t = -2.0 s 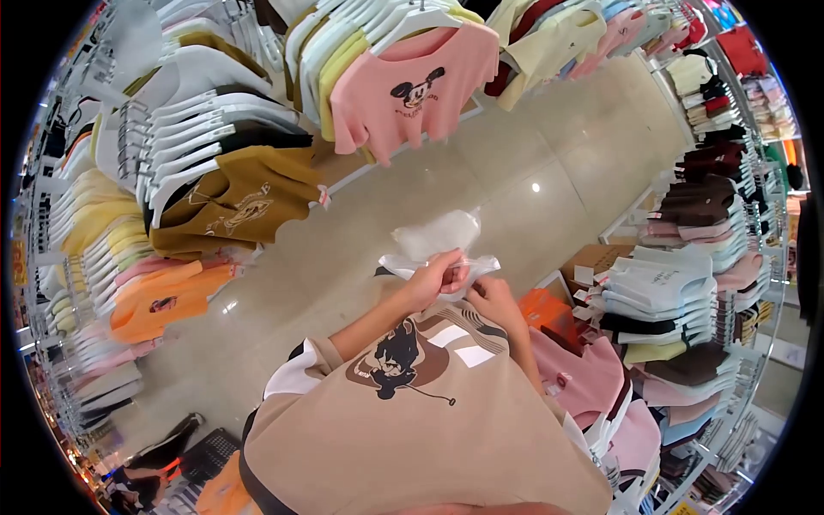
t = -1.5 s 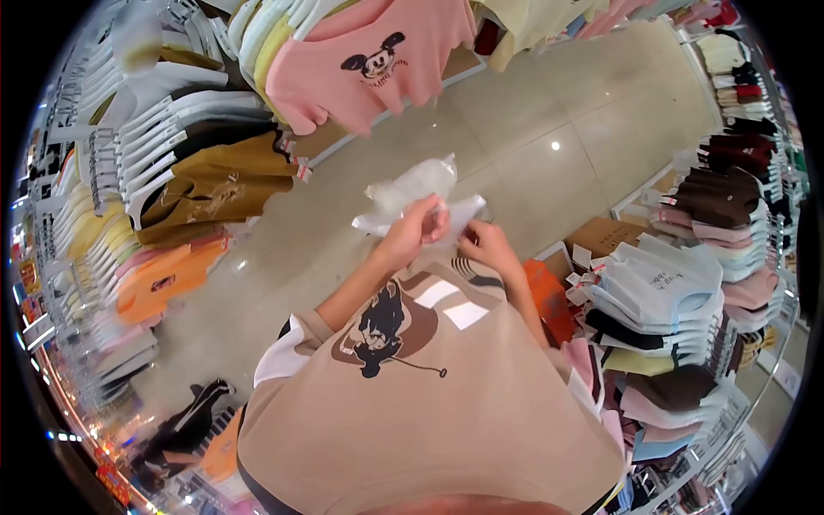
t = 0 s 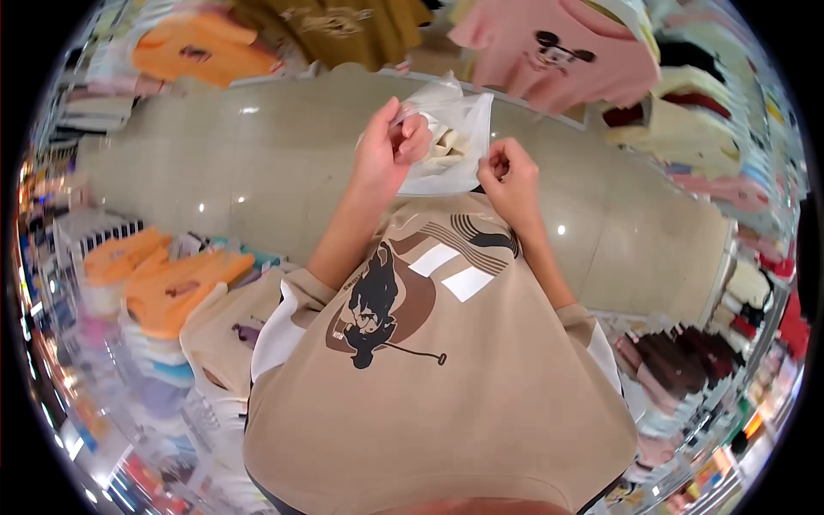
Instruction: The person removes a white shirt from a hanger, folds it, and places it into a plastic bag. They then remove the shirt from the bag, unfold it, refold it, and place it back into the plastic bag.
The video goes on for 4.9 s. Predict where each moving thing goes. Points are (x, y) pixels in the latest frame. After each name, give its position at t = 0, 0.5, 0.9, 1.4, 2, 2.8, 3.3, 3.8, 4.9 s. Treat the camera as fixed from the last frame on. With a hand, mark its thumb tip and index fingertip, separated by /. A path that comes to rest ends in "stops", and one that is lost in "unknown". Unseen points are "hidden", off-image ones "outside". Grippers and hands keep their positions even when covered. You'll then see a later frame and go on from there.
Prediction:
clear plastic bag: (448, 135) (269, 152) (235, 142) (183, 113) (117, 147) (88, 196) (80, 188) (70, 187) (63, 123)
cream shirt: (442, 142) (254, 153) (222, 157) (183, 112) (115, 151) (69, 158) (64, 147) (60, 164) (69, 97)
white shirt: hidden hidden hidden hidden hidden hidden (83, 179) (72, 180) (71, 104)
left hand: (393, 101)/(399, 136) (245, 158)/(263, 163) (181, 134)/(192, 133) (145, 129)/(152, 126) (96, 167)/(99, 164) (86, 206)/(87, 200) (78, 203)/(78, 199) (69, 182)/(71, 175) (65, 109)/(70, 103)
right hand: (486, 164)/(493, 161) (309, 185)/(304, 183) (276, 174)/(275, 177) (228, 156)/(222, 156) (137, 154)/(137, 153) (64, 139)/(63, 147) (61, 146)/(61, 147) (58, 167)/(61, 168) (68, 90)/(68, 90)

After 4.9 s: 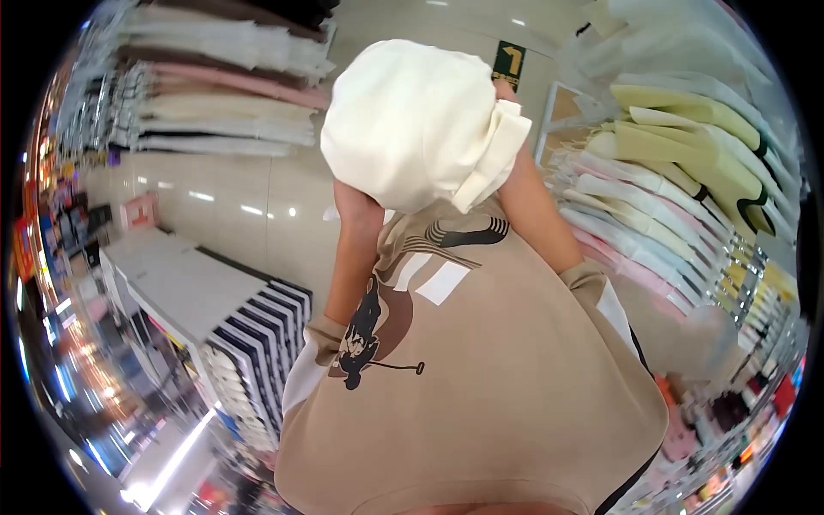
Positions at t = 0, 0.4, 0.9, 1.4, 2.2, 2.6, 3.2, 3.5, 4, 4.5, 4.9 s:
clear plastic bag: (331, 214) (379, 5) outside outside hidden hidden hidden hidden hidden hidden hidden
cream shirt: (418, 122) outside outside outside hidden hidden hidden hidden hidden hidden hidden
white shirt: (437, 171) (394, 38) hidden hidden hidden hidden hidden hidden hidden hidden hidden
left hand: (342, 147)/(360, 127) (344, 8)/(372, 4) outside outside unknown
right hand: (465, 100)/(443, 89) outside outside outside unknown

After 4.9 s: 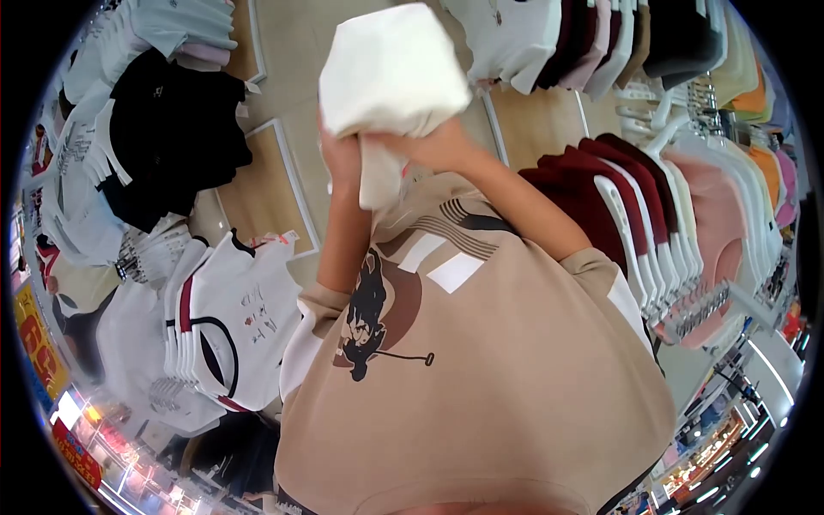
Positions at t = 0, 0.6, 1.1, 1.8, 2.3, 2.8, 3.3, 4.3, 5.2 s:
clear plastic bag: (344, 143) outside outside outside outside outside outside outside outside
cream shirt: (390, 84) (369, 11) outside outside outside outside outside (345, 0) outside
left hand: (326, 103)/(349, 82) outside outside outside outside outside outside outside outside
right hand: (375, 136)/(378, 80) (391, 15)/(361, 10) outside outside outside outside outside outside outside

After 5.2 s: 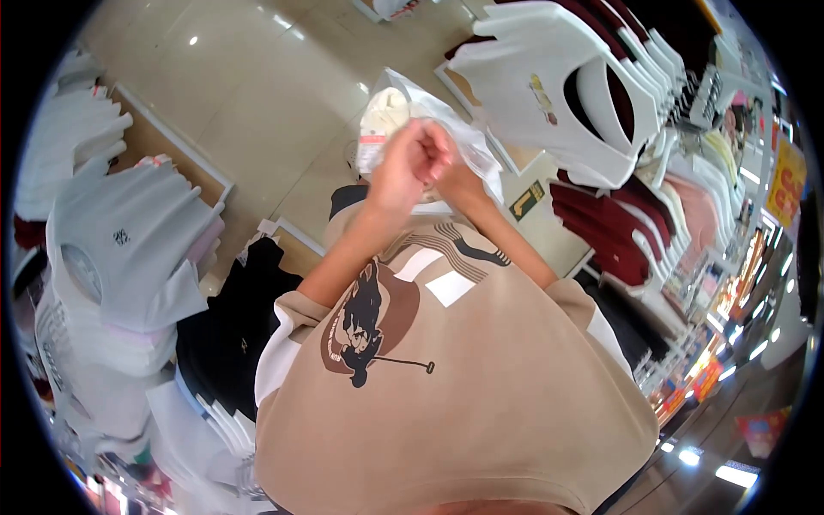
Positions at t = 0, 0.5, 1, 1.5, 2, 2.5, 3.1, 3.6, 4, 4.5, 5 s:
clear plastic bag: (425, 122) (476, 172) (499, 235) hidden hidden hidden hidden hidden hidden hidden hidden
cream shirt: (382, 126) (429, 163) (496, 233) hidden hidden hidden hidden hidden hidden hidden hidden
white shirt: (470, 154) (472, 185) (599, 300) (595, 371) (583, 335) (605, 296) stops
left hand: (412, 119)/(438, 150) (465, 146)/(492, 161) (484, 201)/(508, 202) (564, 327)/(570, 316) (583, 346)/(599, 331) (606, 303)/(623, 300) (611, 301)/(627, 302) (605, 300)/(615, 283) (615, 313)/(628, 303) (615, 300)/(625, 294) (617, 295)/(618, 284)
right hand: (422, 159)/(418, 145) (467, 192)/(465, 179) (645, 314)/(653, 297) (562, 404)/(575, 400) (577, 340)/(590, 334) (622, 317)/(622, 310) (620, 299)/(626, 292) (638, 289)/(638, 274) (615, 300)/(612, 293) (622, 301)/(614, 306) (613, 313)/(609, 321)

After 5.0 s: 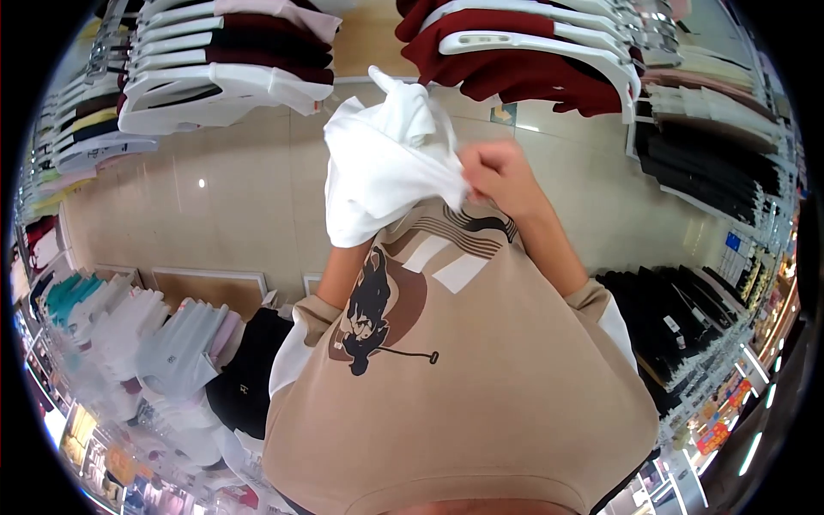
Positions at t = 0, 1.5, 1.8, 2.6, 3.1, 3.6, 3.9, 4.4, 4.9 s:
clear plastic bag: hidden (392, 89) (391, 85) (387, 71) (412, 104) (402, 87) (419, 82) (434, 92) (419, 96)
white shirt: (386, 161) (431, 188) (494, 122) (495, 98) (466, 127) (451, 136) (464, 143) (467, 140) (454, 143)
white plastic hanger: (551, 44) (551, 44) (551, 44) (551, 44) (551, 44) (551, 44) (551, 44) (537, 49) (576, 53)
left hand: (421, 140)/(417, 121) (460, 159)/(464, 123) (435, 111)/(452, 107) (337, 95)/(404, 89) (411, 101)/(457, 119) (378, 96)/(388, 140) (374, 95)/(377, 146) (398, 102)/(397, 155) (392, 115)/(393, 167)
right hand: (459, 172)/(473, 189) (405, 149)/(377, 142) (568, 133)/(551, 109) (522, 88)/(517, 76) (491, 104)/(482, 92) (501, 134)/(501, 124) (538, 140)/(538, 125) (605, 89)/(617, 74) (608, 71)/(603, 59)

